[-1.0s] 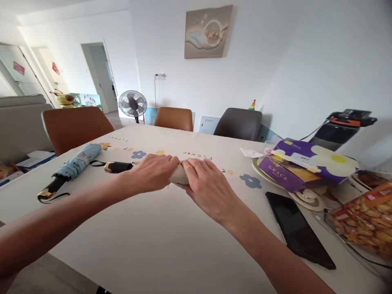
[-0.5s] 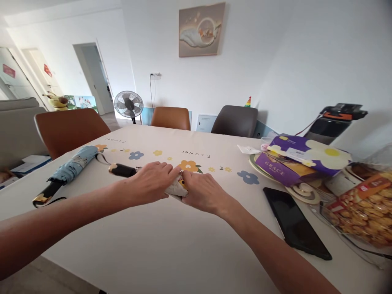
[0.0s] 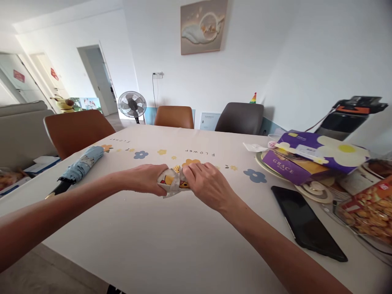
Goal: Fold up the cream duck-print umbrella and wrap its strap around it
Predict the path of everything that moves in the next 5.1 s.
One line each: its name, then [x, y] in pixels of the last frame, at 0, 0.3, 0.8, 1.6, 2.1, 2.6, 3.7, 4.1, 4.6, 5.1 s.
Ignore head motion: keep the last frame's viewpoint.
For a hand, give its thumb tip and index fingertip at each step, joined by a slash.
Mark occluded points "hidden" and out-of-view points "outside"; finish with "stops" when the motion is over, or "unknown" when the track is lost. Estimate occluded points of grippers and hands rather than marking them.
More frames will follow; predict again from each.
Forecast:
cream duck-print umbrella: [171, 180] [172, 188] [180, 193] [179, 181] [176, 183] [172, 190] [171, 205] [180, 196] [180, 191] [174, 195]
left hand: [166, 195]/[166, 183] [164, 197]/[164, 186] [166, 184]/[176, 175] [170, 173]/[173, 162] [171, 166]/[169, 169] [159, 159]/[162, 163] [167, 210]/[170, 196] [168, 185]/[170, 183] [172, 179]/[181, 180] [166, 192]/[171, 181]
right hand: [192, 174]/[188, 174] [195, 190]/[190, 184] [188, 217]/[180, 204] [183, 199]/[185, 189] [180, 203]/[184, 193] [178, 210]/[178, 202] [178, 222]/[180, 211] [184, 208]/[180, 205] [183, 205]/[179, 204] [179, 218]/[179, 207]

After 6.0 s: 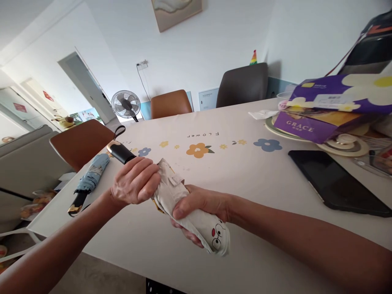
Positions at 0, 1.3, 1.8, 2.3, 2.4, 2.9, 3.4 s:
cream duck-print umbrella: [170, 191] [172, 194] [177, 189] [169, 150] [167, 154] [166, 165] [163, 164]
left hand: [153, 176]/[160, 181] [163, 181]/[171, 176] [167, 182]/[166, 178] [172, 172]/[176, 166] [170, 172]/[175, 169] [163, 181]/[172, 178] [162, 176]/[172, 175]
right hand: [176, 217]/[168, 209] [170, 216]/[174, 205] [176, 174]/[180, 199] unknown

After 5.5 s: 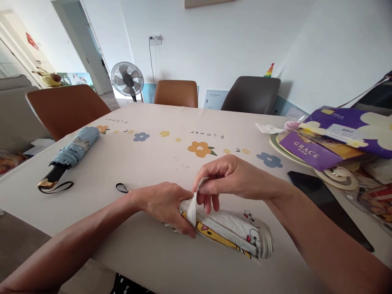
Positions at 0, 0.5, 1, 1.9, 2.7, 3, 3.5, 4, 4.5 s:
cream duck-print umbrella: [197, 216] [200, 218] [201, 208] [204, 200] [176, 169] [173, 161] [183, 156] [194, 159] [176, 196]
left hand: [194, 235]/[190, 219] [193, 232]/[193, 205] [186, 193]/[189, 198] [190, 193]/[193, 184] [176, 152]/[186, 170] [172, 152]/[181, 160] [179, 159]/[179, 148] [178, 155]/[181, 161] [179, 180]/[197, 186]
right hand: [201, 191]/[196, 196] [203, 190]/[196, 189] [204, 189]/[202, 194] [197, 174]/[208, 179] [193, 160]/[192, 162] [186, 168]/[186, 160] [185, 184]/[184, 173] [193, 179]/[193, 178] [162, 244]/[159, 231]

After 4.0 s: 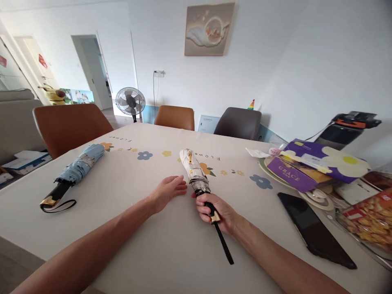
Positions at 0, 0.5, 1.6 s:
cream duck-print umbrella: [198, 180] [189, 214] outside
left hand: [183, 176]/[185, 181] [191, 199]/[205, 205] outside
right hand: [197, 199]/[197, 198] [178, 263]/[172, 250] outside

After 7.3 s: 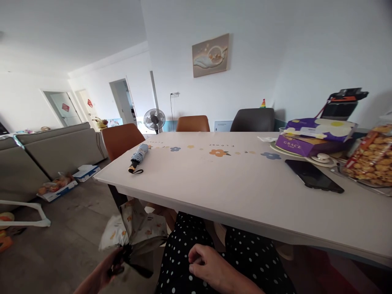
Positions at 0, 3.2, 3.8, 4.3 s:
cream duck-print umbrella: [132, 234] [71, 123] [190, 130] [205, 138]
left hand: [123, 246]/[124, 253] [85, 150]/[102, 147] [185, 153]/[182, 153] [197, 148]/[201, 149]
right hand: [194, 268]/[189, 263] [202, 253]/[196, 249] [249, 160]/[246, 159] [236, 144]/[233, 141]

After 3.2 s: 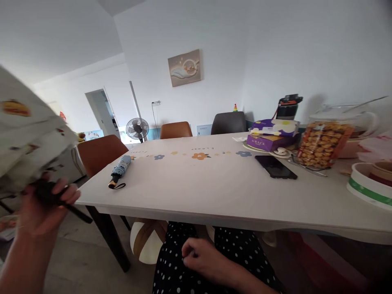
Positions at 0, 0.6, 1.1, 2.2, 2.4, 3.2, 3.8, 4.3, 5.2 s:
cream duck-print umbrella: [31, 143] [169, 138] [184, 144] [188, 154] stops
left hand: [50, 172]/[72, 165] [166, 161]/[164, 160] [177, 154]/[181, 155] [188, 163]/[187, 169] [181, 159]/[188, 169] [185, 162]/[184, 167] [185, 157]/[185, 165] [186, 160]/[184, 163] [185, 157]/[187, 165]
right hand: [188, 259]/[183, 256] [219, 161]/[218, 161] [210, 147]/[207, 145] [193, 165]/[187, 159] [192, 165]/[187, 159] [192, 166]/[185, 163] [193, 164]/[186, 159] [195, 157]/[189, 147] [193, 164]/[185, 160]

